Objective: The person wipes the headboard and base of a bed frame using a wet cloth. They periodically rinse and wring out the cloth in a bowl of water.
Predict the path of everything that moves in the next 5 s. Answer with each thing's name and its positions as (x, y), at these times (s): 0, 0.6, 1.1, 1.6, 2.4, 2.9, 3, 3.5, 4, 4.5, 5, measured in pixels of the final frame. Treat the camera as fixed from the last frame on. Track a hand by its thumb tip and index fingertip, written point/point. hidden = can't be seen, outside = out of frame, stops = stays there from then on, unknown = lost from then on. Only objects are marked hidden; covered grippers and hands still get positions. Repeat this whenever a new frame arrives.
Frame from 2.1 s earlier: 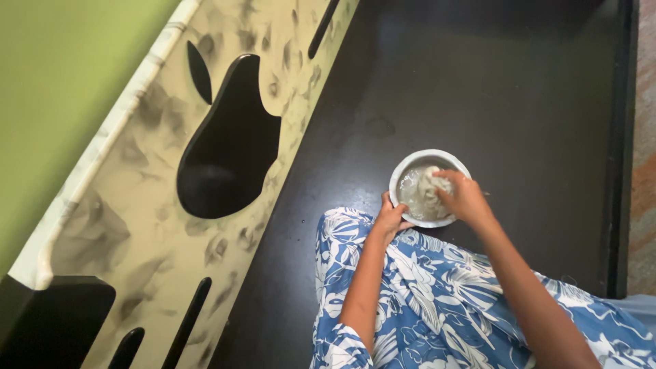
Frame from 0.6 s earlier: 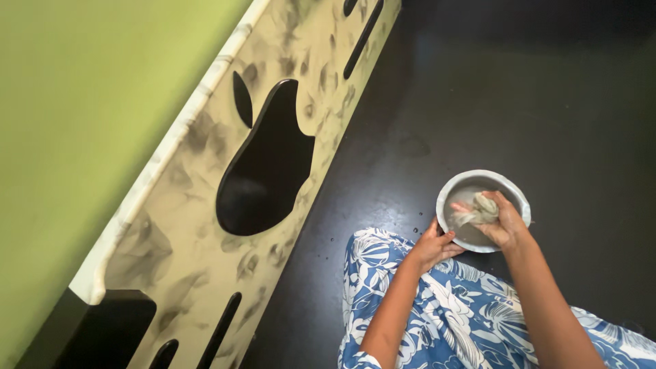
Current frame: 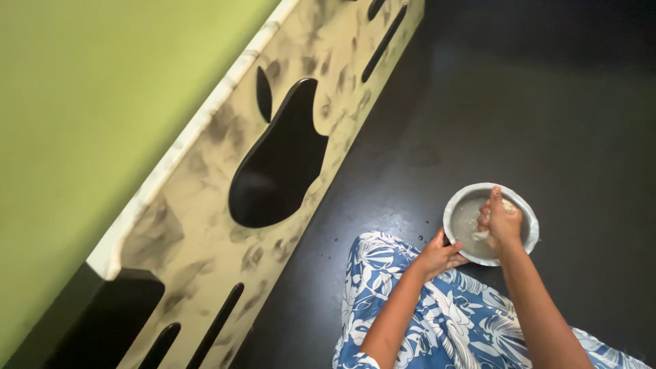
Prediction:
round grey-white bowl: (490, 224) (488, 220) (513, 216) (588, 191) (650, 215) stops
off-white wet cloth: (494, 221) (484, 216) (527, 210) (601, 181) (599, 196) (597, 193) (586, 192) (596, 181) outside outside outside
left hand: (461, 243)/(454, 223) (460, 234)/(441, 209) (480, 234)/(471, 207) (545, 211)/(533, 184) (598, 206)/(585, 177) (571, 180)/(571, 176) (555, 173)/(563, 174) (573, 169)/(565, 154) (647, 178)/(639, 173) outside (652, 245)/(643, 261)
right hand: (494, 188)/(488, 202) (493, 207)/(482, 203) (535, 189)/(528, 190) (605, 152)/(596, 168) (608, 203)/(618, 189) (633, 199)/(626, 185) (626, 204)/(615, 190) (621, 198)/(617, 185) outside outside outside

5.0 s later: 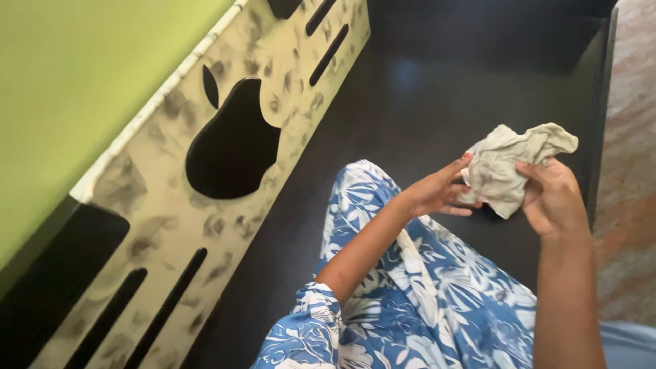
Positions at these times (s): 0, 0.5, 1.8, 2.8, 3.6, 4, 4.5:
off-white wet cloth: (507, 166) (433, 123) (525, 139) (422, 94) (394, 116) (409, 89) (444, 90)
left hand: (464, 154)/(478, 175) (399, 118)/(400, 113) (521, 119)/(527, 121) (408, 86)/(416, 92) (361, 97)/(368, 104) (369, 88)/(371, 79) (390, 70)/(396, 73)
right hand: (522, 164)/(518, 146) (452, 100)/(452, 110) (534, 145)/(549, 116) (433, 63)/(438, 67) (423, 97)/(434, 99) (431, 66)/(435, 70) (467, 50)/(473, 50)

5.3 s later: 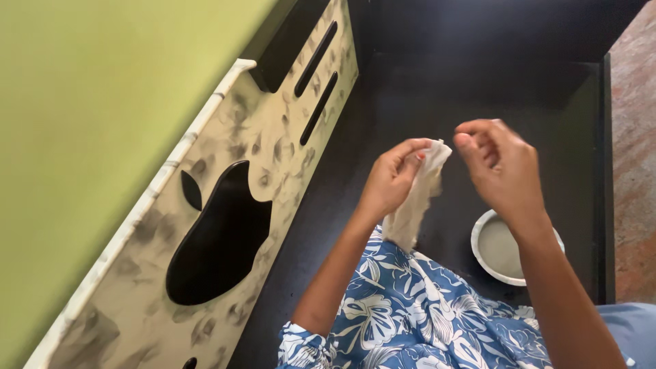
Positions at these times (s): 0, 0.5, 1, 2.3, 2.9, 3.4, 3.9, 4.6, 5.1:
off-white wet cloth: (418, 193) (431, 188) (456, 135) (452, 148) (447, 140) (452, 137) (427, 176) (439, 164) (433, 167)
left hand: (419, 155)/(432, 147) (412, 164)/(433, 146) (320, 99)/(321, 97) (298, 82)/(305, 83) (265, 76)/(262, 77) (262, 125)/(266, 123) (273, 88)/(283, 88) (436, 104)/(436, 78) (424, 95)/(410, 70)
right hand: (458, 138)/(463, 134) (475, 144)/(469, 146) (652, 69)/(638, 64) (640, 68)/(635, 60) (616, 70)/(614, 63) (626, 45)/(626, 40) (600, 27)/(601, 24) (460, 88)/(462, 77) (451, 107)/(459, 78)

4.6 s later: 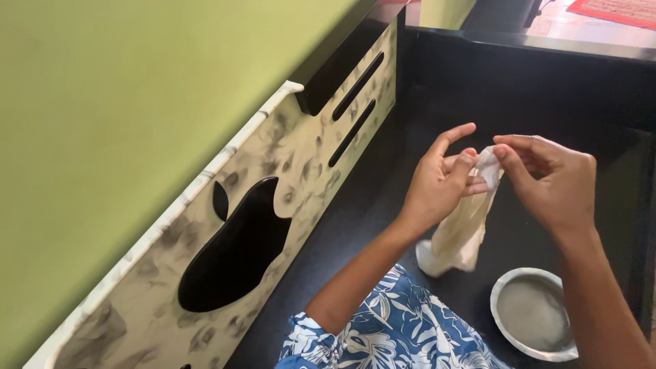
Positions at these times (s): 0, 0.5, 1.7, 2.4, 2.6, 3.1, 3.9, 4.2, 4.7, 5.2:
off-white wet cloth: (464, 217) (458, 219) (507, 194) (476, 165) (471, 153) (485, 202) (524, 210) (498, 212) (556, 206) (525, 217)
left hand: (471, 158)/(474, 131) (462, 149)/(448, 119) (497, 249)/(488, 216) (451, 159)/(416, 118) (454, 154)/(422, 100) (453, 162)/(419, 157) (511, 208)/(507, 159) (489, 215)/(503, 188) (488, 212)/(515, 193) (440, 251)/(525, 239)
right hand: (498, 148)/(501, 136) (486, 164)/(498, 137) (557, 132)/(545, 122) (594, 136)/(586, 126) (602, 139)/(598, 128) (626, 143)/(626, 130) (591, 131)/(586, 129) (600, 127)/(597, 126) outside (616, 131)/(606, 128)

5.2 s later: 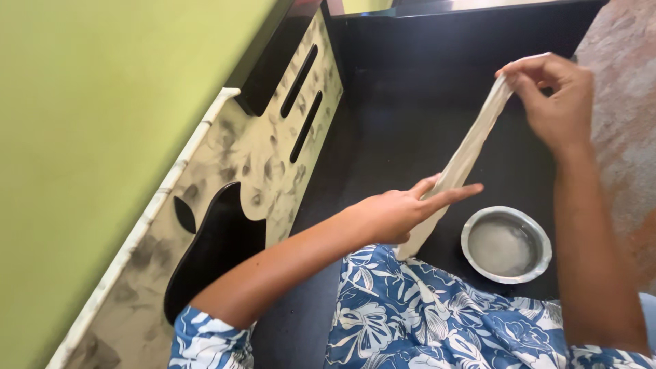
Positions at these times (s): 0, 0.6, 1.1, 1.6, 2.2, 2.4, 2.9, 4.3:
off-white wet cloth: (461, 166) (417, 187) (425, 182) (431, 159) (400, 179) (407, 193) (425, 222) (387, 223)
left hand: (401, 217)/(466, 186) (421, 171)/(405, 152) (434, 134)/(428, 148) (428, 142)/(424, 85) (354, 179)/(353, 112) (329, 200)/(326, 143) (435, 212)/(419, 174) (347, 214)/(377, 192)
right hand: (513, 72)/(504, 71) (449, 155)/(440, 149) (436, 158)/(440, 118) (480, 194)/(472, 192) (516, 222)/(458, 185) (536, 218)/(482, 185) (425, 235)/(418, 186) (369, 227)/(362, 195)

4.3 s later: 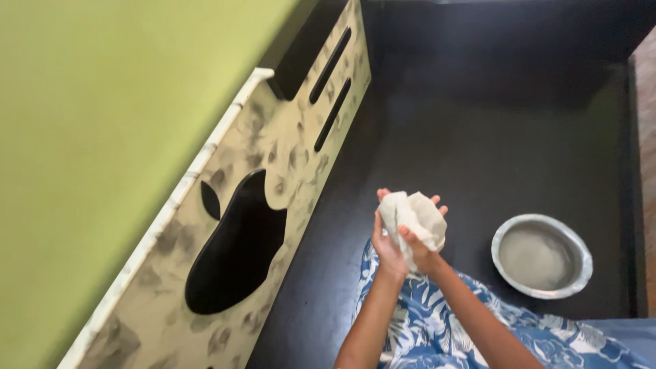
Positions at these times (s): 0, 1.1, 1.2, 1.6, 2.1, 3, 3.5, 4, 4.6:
off-white wet cloth: (413, 224) (412, 225) (407, 223) (404, 220) (426, 203) (247, 103) (265, 96) (250, 149) (274, 164)
left hand: (369, 210)/(403, 190) (379, 209)/(403, 189) (372, 209)/(396, 185) (389, 213)/(387, 186) (413, 223)/(423, 187) (260, 159)/(252, 138) (277, 167)/(265, 152) (270, 190)/(255, 183) (260, 175)/(256, 167)
right hand: (397, 229)/(389, 193) (420, 233)/(422, 190) (435, 232)/(434, 189) (423, 224)/(411, 221) (438, 197)/(432, 185) (260, 123)/(261, 104) (270, 113)/(263, 99) (252, 176)/(249, 159) (285, 173)/(279, 169)

